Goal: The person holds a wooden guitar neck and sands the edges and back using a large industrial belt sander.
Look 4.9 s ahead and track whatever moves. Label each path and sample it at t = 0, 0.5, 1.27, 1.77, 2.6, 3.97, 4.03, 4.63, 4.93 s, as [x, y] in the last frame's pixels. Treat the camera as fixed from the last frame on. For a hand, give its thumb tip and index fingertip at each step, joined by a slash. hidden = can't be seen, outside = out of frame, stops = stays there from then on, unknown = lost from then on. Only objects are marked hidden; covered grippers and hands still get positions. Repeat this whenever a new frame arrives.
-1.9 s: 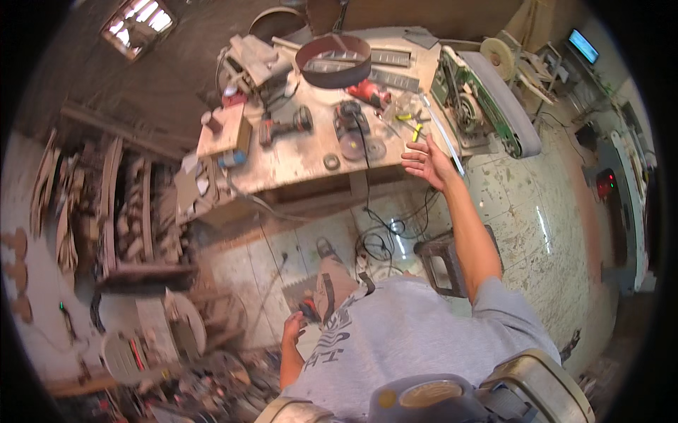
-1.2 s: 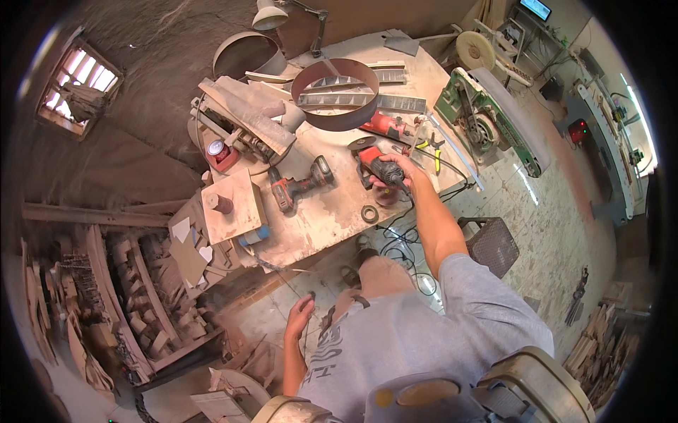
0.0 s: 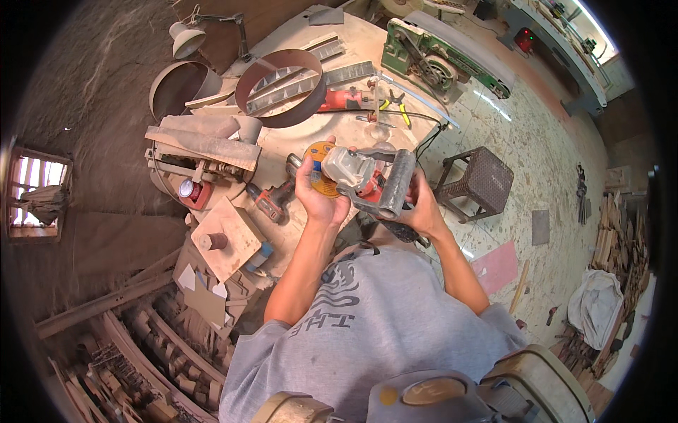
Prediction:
red and black angle grinder: [371, 188] [373, 182] [386, 207] [378, 201] [383, 197] [420, 201] [418, 200] [399, 205] [393, 206]
black cutting disc with yellow label: [321, 169] [319, 156] [345, 159] [332, 162] [338, 176] [405, 153] [406, 152] [399, 154] [394, 155]
left hand: [306, 158]/[335, 140] [302, 143]/[335, 127] [330, 147]/[363, 130] [317, 151]/[348, 135] [329, 158]/[349, 148] [410, 125]/[394, 132] [407, 133]/[397, 132] [391, 165]/[390, 151] [385, 168]/[383, 155]
right hand: [383, 218]/[401, 165] [376, 231]/[383, 166] [391, 174]/[381, 170] [424, 162]/[387, 165] [377, 219]/[385, 160] [411, 187]/[431, 149] [413, 188]/[432, 150] [404, 191]/[417, 156] [399, 191]/[411, 159]

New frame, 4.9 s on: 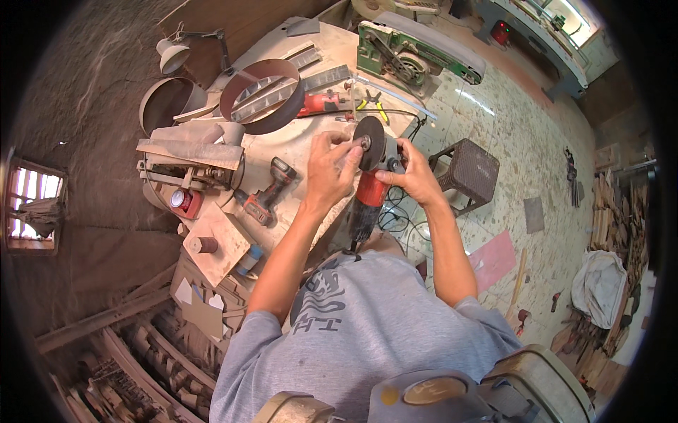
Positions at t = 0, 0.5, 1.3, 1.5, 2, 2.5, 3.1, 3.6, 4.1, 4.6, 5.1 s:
red and black angle grinder: [371, 188] [360, 189] [353, 193] [354, 192] [357, 191] [359, 191] [373, 200] [393, 212] [388, 213] [380, 209] [370, 204]
black cutting disc with yellow label: [369, 143] [356, 144] [341, 150] [342, 150] [344, 150] [347, 150] [370, 157] [404, 169] [397, 171] [384, 167] [369, 160]
small metal lock nut: [364, 143] [351, 146] [337, 153] [339, 152] [341, 151] [353, 153] [366, 156] [370, 160] [373, 163] [377, 166] hidden
left hand: [360, 154]/[358, 143] [348, 150]/[350, 135] [339, 157]/[336, 142] [333, 153]/[329, 143] [342, 155]/[338, 141] [341, 155]/[338, 142] [371, 160]/[364, 151] [403, 163]/[386, 167] [397, 165]/[383, 167] [385, 166]/[374, 159] [371, 154]/[357, 155]
right hand: [377, 177]/[387, 146] [368, 177]/[376, 145] [357, 180]/[363, 148] [357, 181]/[362, 149] [360, 179]/[365, 148] [361, 181]/[367, 148] [381, 187]/[390, 158] [400, 200]/[413, 173] [396, 202]/[408, 173] [389, 198]/[399, 172] [377, 194]/[386, 166]

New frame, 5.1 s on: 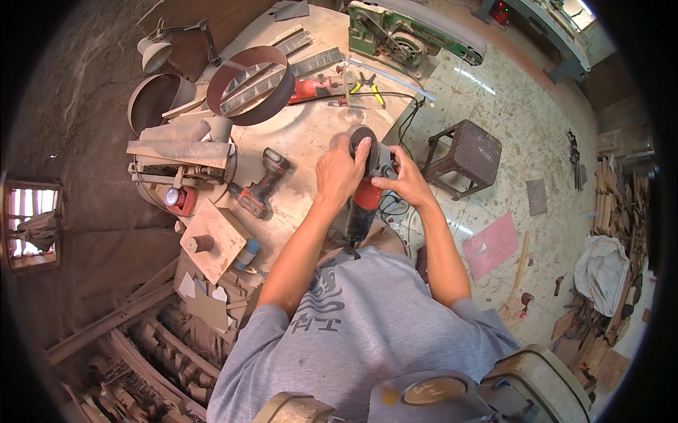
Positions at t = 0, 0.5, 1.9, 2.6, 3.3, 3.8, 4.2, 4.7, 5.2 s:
red and black angle grinder: [367, 195] [350, 187] [373, 182] [385, 179] [363, 172] [364, 175] stops
black cutting disc with yellow label: [363, 149] [337, 149] [309, 170] [301, 168] stops
round sanding pad with yellow backing: [345, 145] [345, 145] [345, 145] [342, 134] [337, 136] [339, 138] [346, 133] [346, 127] [348, 124]
left hand: [365, 143]/[351, 144] [328, 144]/[325, 153] [297, 174]/[295, 182] [336, 143]/[338, 150] [333, 147]/[327, 156] [329, 140]/[327, 140] [337, 139]/[333, 129] [342, 143]/[337, 136] [348, 144]/[341, 136]
right hand: [373, 183]/[382, 153] [352, 174]/[354, 144] [380, 167]/[380, 149] [394, 167]/[397, 151] [364, 162]/[369, 135] [361, 166]/[371, 138] [362, 163]/[377, 138] stops

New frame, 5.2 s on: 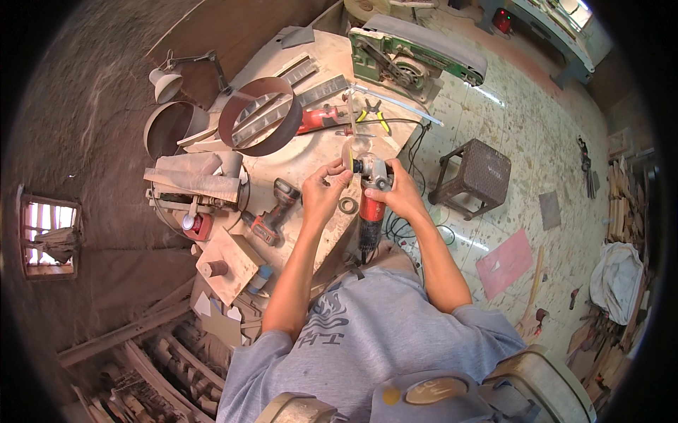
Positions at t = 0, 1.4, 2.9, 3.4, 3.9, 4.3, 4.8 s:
red and black angle grinder: [372, 205] [373, 206] [372, 214] [376, 217] [375, 217] [365, 194] [345, 157]
round sanding pad with yellow backing: [349, 160] [349, 164] [343, 172] [341, 185] [337, 189] [319, 180] [301, 170]
left hand: [351, 178]/[344, 170] [351, 182]/[336, 156] [352, 181]/[341, 173] [315, 175]/[335, 192] [341, 186]/[340, 193] [307, 182]/[327, 187] [314, 248]/[325, 248]
right hand: [369, 193]/[384, 167] [371, 193]/[385, 165] [368, 207]/[380, 174] [368, 210]/[381, 175] [366, 217]/[376, 180] [349, 187]/[351, 158] [316, 175]/[312, 152]

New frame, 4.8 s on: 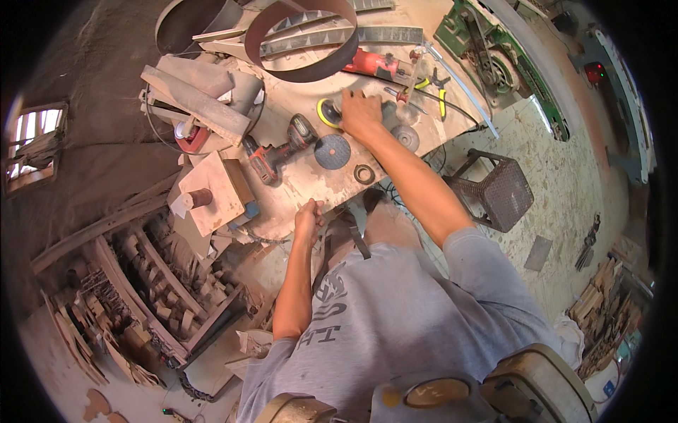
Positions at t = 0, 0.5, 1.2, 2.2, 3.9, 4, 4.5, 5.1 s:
round sanding pad with yellow backing: [329, 112] [343, 97] [343, 97] hidden hidden hidden hidden hidden
roll of black tape: [364, 174] [365, 172] [400, 234] [573, 318] [643, 238] [644, 242] [632, 278] [601, 319]
small metal lock nut: hidden hidden hidden hidden [637, 223] [638, 225] [626, 266] [601, 309]
left hand: [311, 198]/[322, 203] [360, 170]/[344, 173] [388, 216]/[383, 220] [560, 299]/[562, 297] [638, 221]/[637, 221] [639, 225]/[638, 224] [627, 267]/[625, 267] [601, 311]/[599, 310]
right hand: [344, 125]/[350, 98] [395, 181]/[403, 168] [379, 336]/[375, 336] [562, 316]/[570, 306] [639, 241]/[638, 235] [640, 243]/[639, 240] [629, 275]/[625, 275] [594, 317]/[594, 315]

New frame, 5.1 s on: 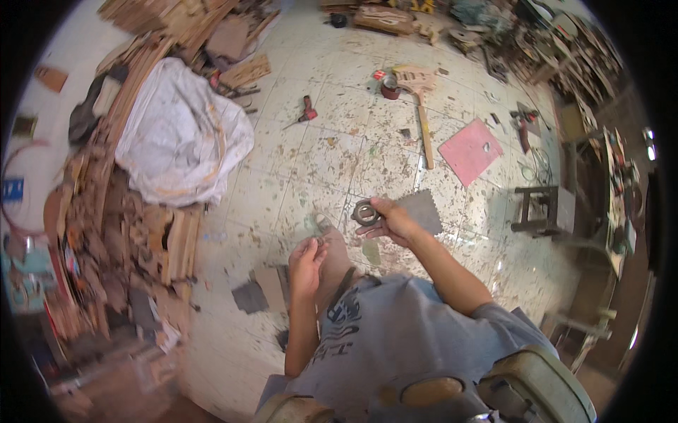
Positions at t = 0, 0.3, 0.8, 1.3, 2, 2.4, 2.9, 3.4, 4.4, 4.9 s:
roll of black tape: [367, 213] [376, 134] [360, 38] [344, 50] [354, 54] [407, 34] [398, 30] [510, 88] [592, 147] hidden
small metal lock nut: [317, 243] [281, 122] [282, 27] hidden hidden hidden hidden hidden hidden hidden
left hand: [313, 240]/[316, 238] [282, 113]/[285, 113] [277, 25]/[279, 27] [269, 8]/[271, 11] outside outside [496, 4]/[497, 8] [532, 35]/[531, 38] [571, 70]/[570, 73] [576, 76]/[574, 79]
right hand: [375, 200]/[361, 207] [387, 112]/[372, 126] [361, 26]/[354, 32] [339, 55]/[342, 55] [361, 47]/[353, 56] [419, 31]/[412, 38] [412, 36]/[401, 33] [516, 88]/[512, 91] [598, 148]/[593, 152] [603, 175]/[604, 176]

